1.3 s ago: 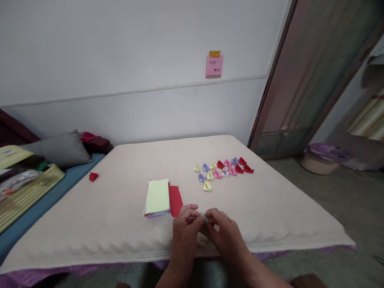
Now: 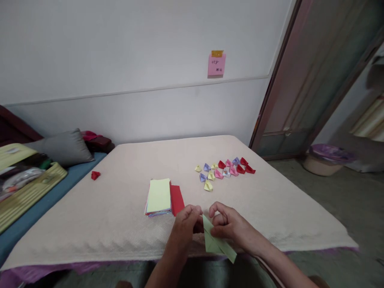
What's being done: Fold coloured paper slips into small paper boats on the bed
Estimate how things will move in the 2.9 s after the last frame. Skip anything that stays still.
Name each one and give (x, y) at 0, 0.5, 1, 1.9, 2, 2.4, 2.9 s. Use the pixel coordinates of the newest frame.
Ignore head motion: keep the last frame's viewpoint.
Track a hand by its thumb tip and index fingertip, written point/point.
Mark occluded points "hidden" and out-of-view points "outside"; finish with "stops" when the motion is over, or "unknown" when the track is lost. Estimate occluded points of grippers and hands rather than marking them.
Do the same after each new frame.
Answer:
light green folded paper: (216, 240) (210, 233) (212, 211) (213, 229) (214, 229) (212, 231) (211, 232)
left hand: (203, 211)/(203, 215) (201, 211)/(197, 220) (196, 205)/(198, 215) (202, 210)/(204, 219) (203, 210)/(204, 219) (209, 217)/(204, 224) (205, 215)/(204, 227)
right hand: (212, 231)/(213, 218) (213, 224)/(210, 225) (213, 215)/(217, 220) (210, 214)/(213, 223) (210, 215)/(214, 224) (209, 217)/(216, 228) (207, 217)/(212, 227)

